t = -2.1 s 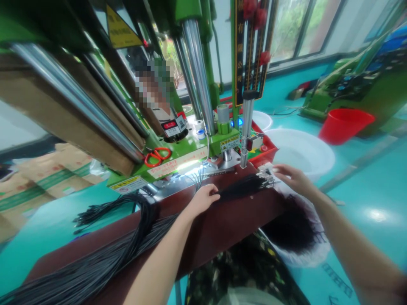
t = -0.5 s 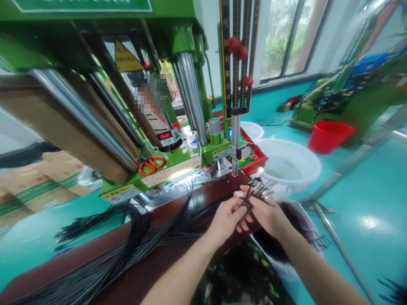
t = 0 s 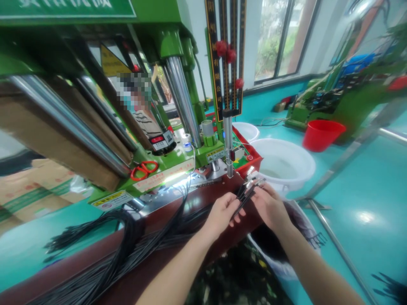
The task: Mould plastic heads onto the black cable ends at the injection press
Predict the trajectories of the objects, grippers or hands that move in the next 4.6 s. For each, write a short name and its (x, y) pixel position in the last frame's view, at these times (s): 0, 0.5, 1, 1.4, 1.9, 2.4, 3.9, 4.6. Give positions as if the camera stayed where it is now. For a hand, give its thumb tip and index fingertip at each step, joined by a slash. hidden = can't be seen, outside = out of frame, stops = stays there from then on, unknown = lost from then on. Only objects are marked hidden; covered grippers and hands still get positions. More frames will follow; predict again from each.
bunch of black cables with metal plugs: (240, 202) (235, 197) (235, 196) (239, 198) (236, 194) (242, 197) (234, 230) (234, 228)
left hand: (241, 200)/(239, 206) (234, 190)/(232, 196) (234, 191)/(235, 192) (242, 204)/(242, 201) (232, 200)/(225, 206) (239, 199)/(238, 191) (244, 217)/(246, 226) (240, 202)/(242, 210)
right hand: (254, 187)/(253, 183) (273, 197)/(272, 195) (258, 190)/(255, 189) (253, 180)/(252, 177) (260, 182)/(254, 180) (253, 184)/(251, 187) (231, 185)/(219, 189) (217, 196)/(209, 206)

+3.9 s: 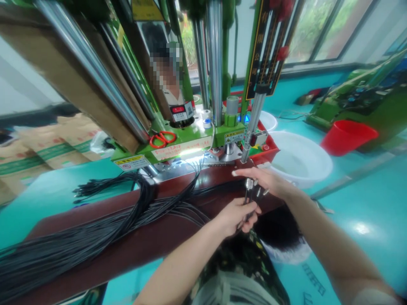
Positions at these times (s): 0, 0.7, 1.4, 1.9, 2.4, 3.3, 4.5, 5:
bunch of black cables with metal plugs: (245, 212) (242, 209) (215, 219) (221, 226) (226, 223) (226, 225) (218, 225) (220, 228)
metal connector holder bar: (223, 166) (223, 166) (228, 162) (225, 183) (232, 180) (233, 179) (231, 180) (228, 184)
left hand: (260, 202)/(259, 211) (257, 188)/(256, 196) (223, 192)/(222, 200) (233, 198)/(228, 203) (242, 201)/(236, 205) (238, 196)/(231, 201) (219, 188)/(224, 192) (230, 193)/(225, 200)
right hand: (251, 170)/(237, 171) (234, 178)/(225, 185) (228, 168)/(222, 166) (239, 198)/(236, 195) (244, 191)/(237, 188) (245, 194)/(241, 187) (243, 195)/(239, 189) (241, 198)/(236, 192)

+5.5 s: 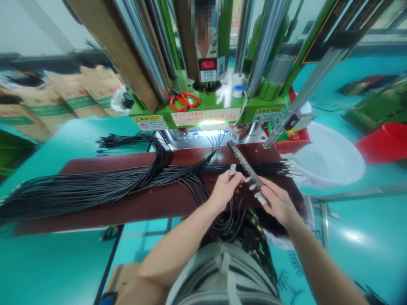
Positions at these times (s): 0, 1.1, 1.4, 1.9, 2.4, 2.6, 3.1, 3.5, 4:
metal connector holder bar: (246, 167) (252, 169) (249, 173) (250, 173) (247, 174) (246, 175) (249, 174) stops
left hand: (242, 172)/(239, 179) (247, 172)/(241, 176) (245, 175)/(239, 179) (230, 168)/(236, 175) (243, 174)/(238, 185) (241, 174)/(237, 184) (219, 162)/(224, 173) (232, 169)/(226, 180) (232, 165)/(231, 173)

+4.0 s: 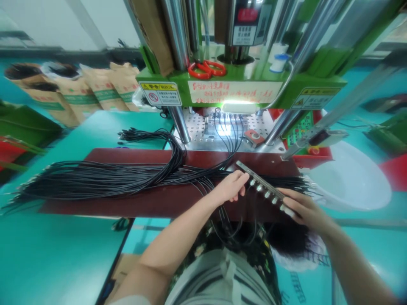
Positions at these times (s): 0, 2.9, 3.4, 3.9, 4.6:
bunch of black cables with metal plugs: (243, 216) (244, 199) stops
bunch of black cables with moulded heads: (231, 152) (234, 143) (235, 138) (238, 165) (214, 200)
metal connector holder bar: (263, 185) (258, 169) stops
metal connector holder bar: (225, 116) hidden hidden hidden (232, 145)
left hand: (249, 175)/(247, 182) (236, 135)/(238, 132) (238, 127)/(249, 128) (248, 157)/(249, 161) (229, 200)/(228, 209)

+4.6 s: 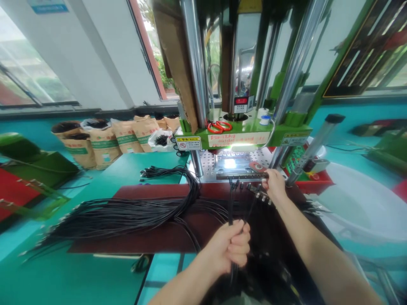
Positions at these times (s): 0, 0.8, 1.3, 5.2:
bunch of black cables with metal plugs: (258, 220) (258, 220) (270, 222) (239, 182)
bunch of black cables with moulded heads: (235, 222) (141, 165) (178, 171) hidden
metal connector holder bar: (261, 195) (261, 195) (275, 200) hidden
metal connector holder bar: (240, 176) (259, 179) (265, 182) (265, 182)
left hand: (246, 223)/(247, 232) (142, 160)/(141, 162) (183, 167)/(182, 171) (232, 159)/(233, 161)
right hand: (266, 170)/(267, 172) (279, 188)/(279, 187) (301, 217)/(290, 210) (238, 161)/(237, 161)

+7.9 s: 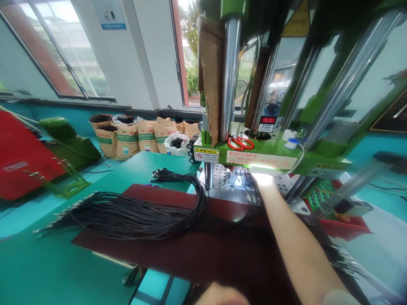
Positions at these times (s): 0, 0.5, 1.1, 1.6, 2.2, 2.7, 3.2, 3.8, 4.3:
left hand: outside (179, 280)/(164, 264) (184, 270)/(178, 262) (180, 271)/(174, 261) (184, 270)/(176, 260) (182, 271)/(176, 259) (236, 302)/(239, 276) (261, 231)/(263, 232) (274, 236)/(267, 232)

